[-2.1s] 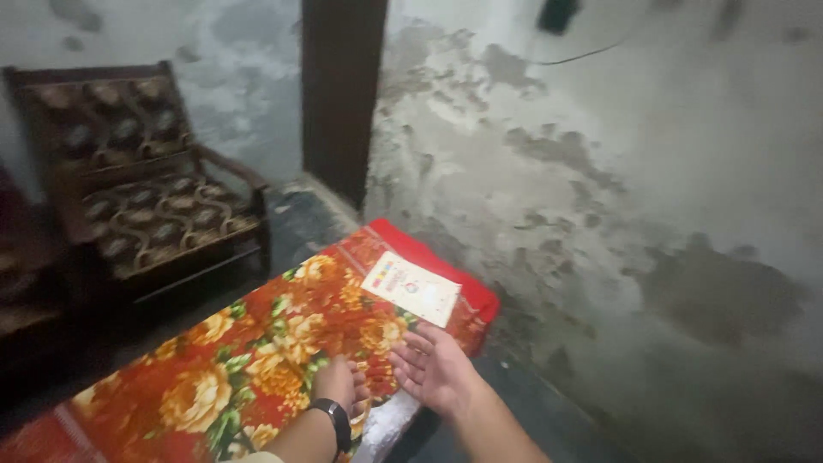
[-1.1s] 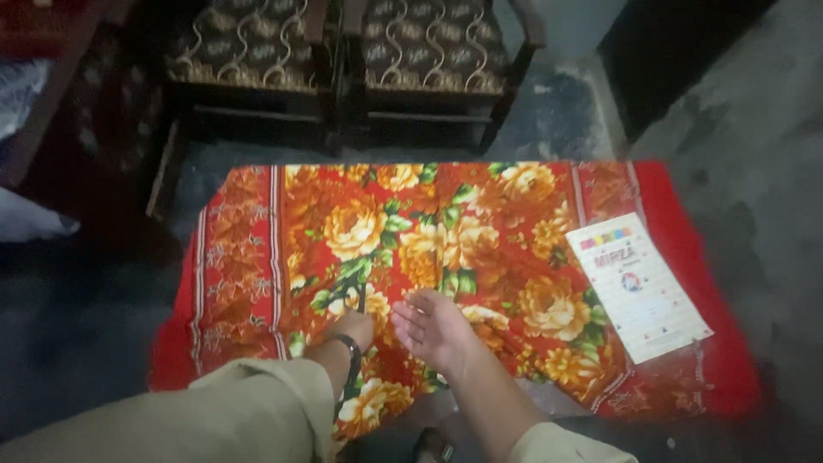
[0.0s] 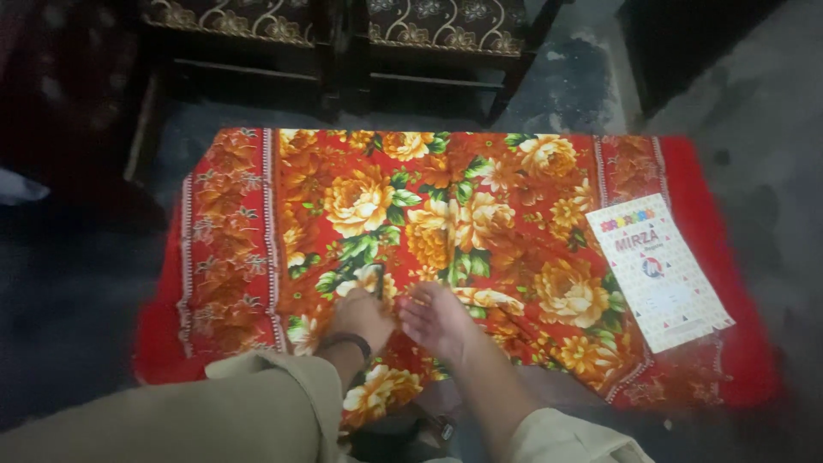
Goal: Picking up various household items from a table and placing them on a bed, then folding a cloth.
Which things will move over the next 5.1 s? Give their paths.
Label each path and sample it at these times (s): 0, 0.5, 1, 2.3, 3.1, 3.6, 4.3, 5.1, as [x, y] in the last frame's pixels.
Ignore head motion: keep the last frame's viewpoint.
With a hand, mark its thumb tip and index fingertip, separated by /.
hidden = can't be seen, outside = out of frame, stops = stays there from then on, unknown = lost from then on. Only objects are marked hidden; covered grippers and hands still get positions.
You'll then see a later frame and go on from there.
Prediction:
dark sunglasses: [378, 284] [415, 298] [404, 292] [358, 298] outside hidden hidden hidden
small black and yellow item: hidden hidden hidden [321, 258] outside outside hidden outside
left hand: [387, 325]/[371, 314] [391, 273]/[385, 267] [337, 267]/[323, 249] [315, 266]/[314, 264] outside outside unknown
right hand: [423, 283]/[411, 291] [414, 266]/[398, 275] [408, 260]/[399, 270] [335, 259]/[324, 265] outside unknown

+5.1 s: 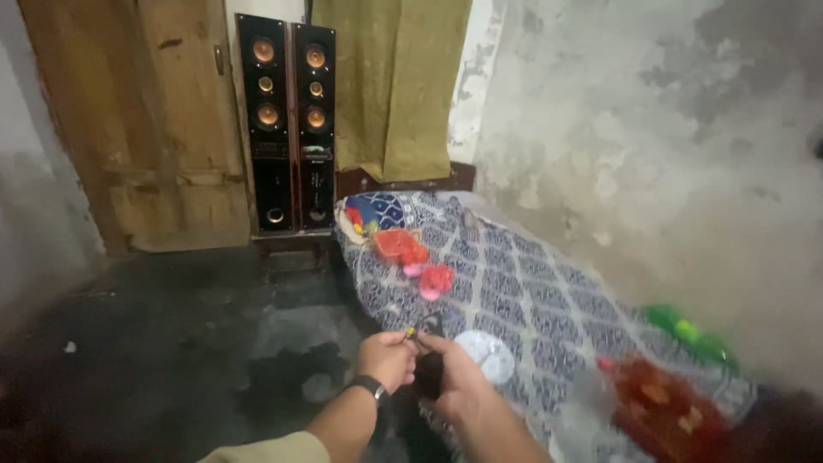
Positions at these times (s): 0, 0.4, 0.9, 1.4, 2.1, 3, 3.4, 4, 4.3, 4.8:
dark sunglasses: [430, 358] [435, 313] [412, 244] [402, 216] [401, 224] [389, 246] [389, 246] hidden hidden hidden
small black and yellow item: [410, 333] [412, 294] [391, 242] [390, 216] hidden hidden hidden hidden hidden hidden
left hand: [412, 341]/[419, 343] [415, 298]/[416, 295] [395, 246]/[391, 243] [394, 219]/[395, 221] [399, 225]/[397, 224] [386, 254]/[385, 254] [415, 244]/[411, 252] [446, 245]/[435, 254] [472, 268]/[456, 274] [567, 395]/[543, 396]
right hand: [420, 335]/[413, 344] [434, 291]/[432, 297] [413, 235]/[410, 240] [402, 213]/[398, 213] [400, 223]/[397, 224] [406, 233]/[400, 233] [416, 222]/[413, 222] [448, 244]/[445, 245] [452, 281]/[451, 281] [514, 420]/[514, 417]

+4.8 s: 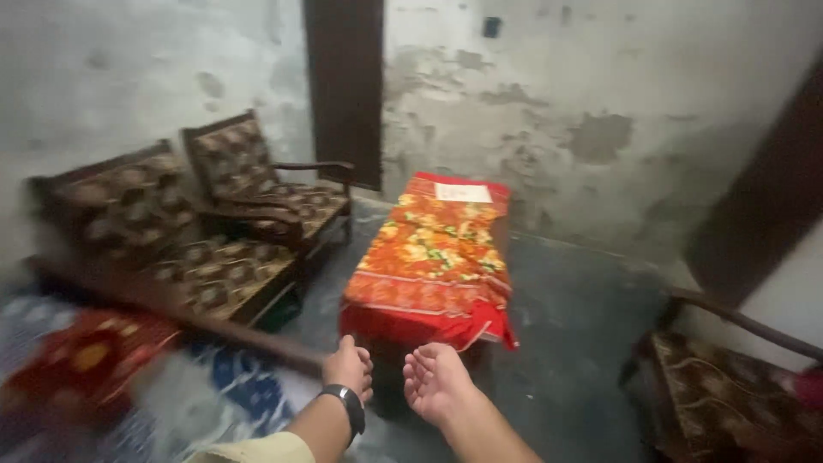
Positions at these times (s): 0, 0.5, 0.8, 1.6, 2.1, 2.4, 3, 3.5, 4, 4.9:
left hand: [350, 337]/[365, 354] [427, 254]/[439, 264] [458, 236]/[469, 245] [518, 198]/[529, 204] [513, 167]/[523, 174] [503, 161]/[511, 166] [488, 162]/[492, 170] [482, 178]/[487, 187] [478, 186]/[483, 194] [482, 202]/[486, 211]
right hand: [422, 351]/[415, 355] [474, 260]/[469, 262] [503, 235]/[500, 237] [562, 182]/[561, 184] [550, 153]/[548, 155] [535, 144]/[533, 147] [511, 144]/[509, 147] [500, 168]/[498, 171] [494, 187]/[496, 194] [492, 191]/[492, 194]

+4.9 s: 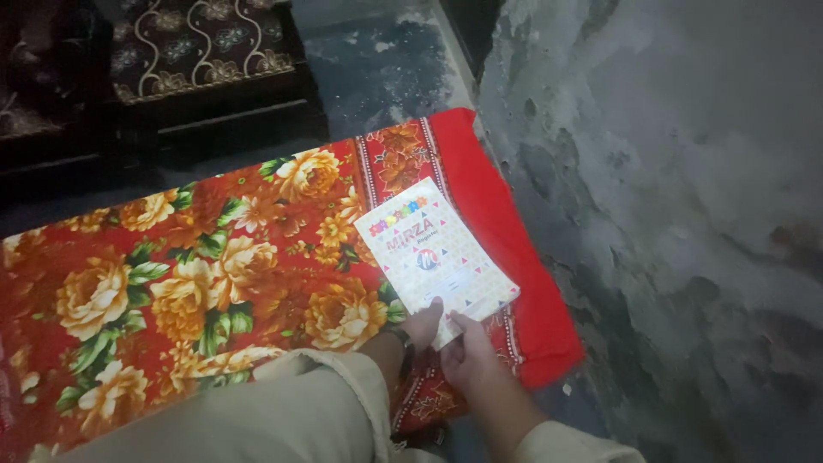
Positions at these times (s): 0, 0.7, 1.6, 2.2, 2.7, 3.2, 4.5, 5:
white Mirza notebook: [435, 261] [419, 246] [128, 364] outside outside outside outside outside
left hand: [435, 300]/[437, 319] [381, 250]/[389, 256] outside/[2, 461] outside outside outside outside outside
right hand: [455, 315]/[450, 319] [425, 277]/[422, 266] [298, 255]/[268, 308] outside outside outside outside outside

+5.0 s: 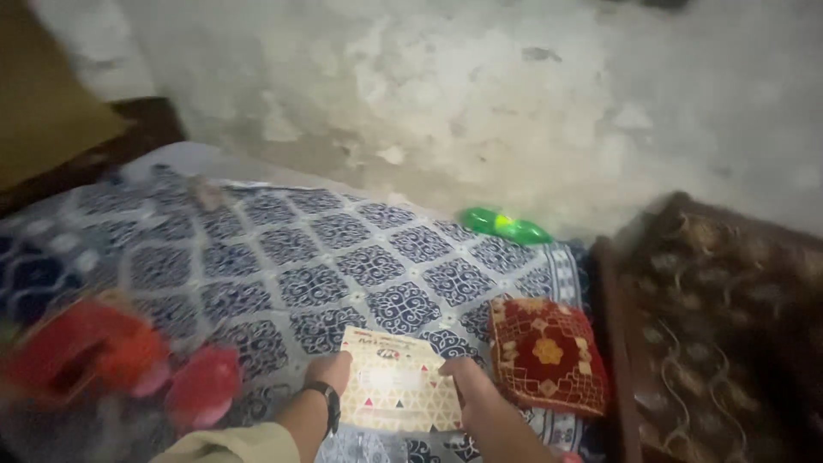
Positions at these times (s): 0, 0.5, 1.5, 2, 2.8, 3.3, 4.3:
white Mirza notebook: [396, 381] [436, 305] [449, 304] stops
left hand: [346, 357]/[341, 372] [397, 294]/[397, 298] [547, 300]/[551, 305] outside outside outside outside
right hand: [442, 370]/[432, 375] [486, 296]/[485, 304] [622, 328]/[608, 315] outside outside outside outside

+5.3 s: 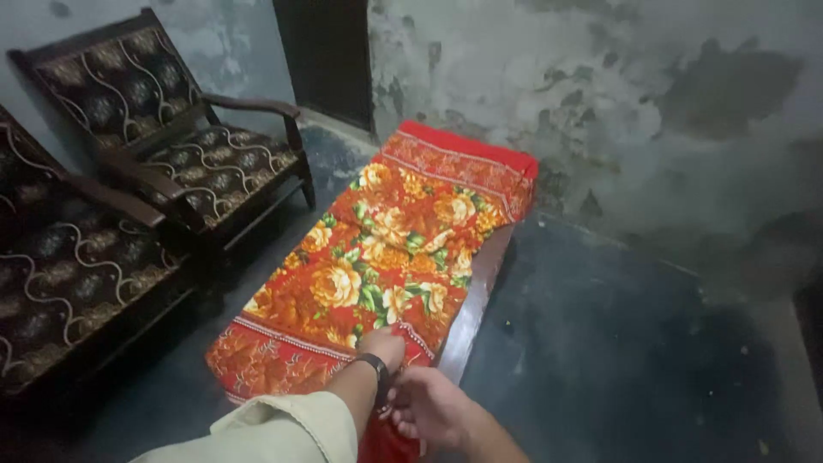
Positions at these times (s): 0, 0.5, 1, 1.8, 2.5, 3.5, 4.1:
red floral tablecloth: [379, 264] [353, 273] [314, 311] [139, 351] outside outside outside
left hand: [396, 344]/[400, 342] [334, 361]/[334, 367] [187, 425]/[196, 419] outside outside unknown
right hand: [397, 380]/[395, 399] [429, 336]/[405, 360] [265, 381]/[252, 367] outside outside outside unknown

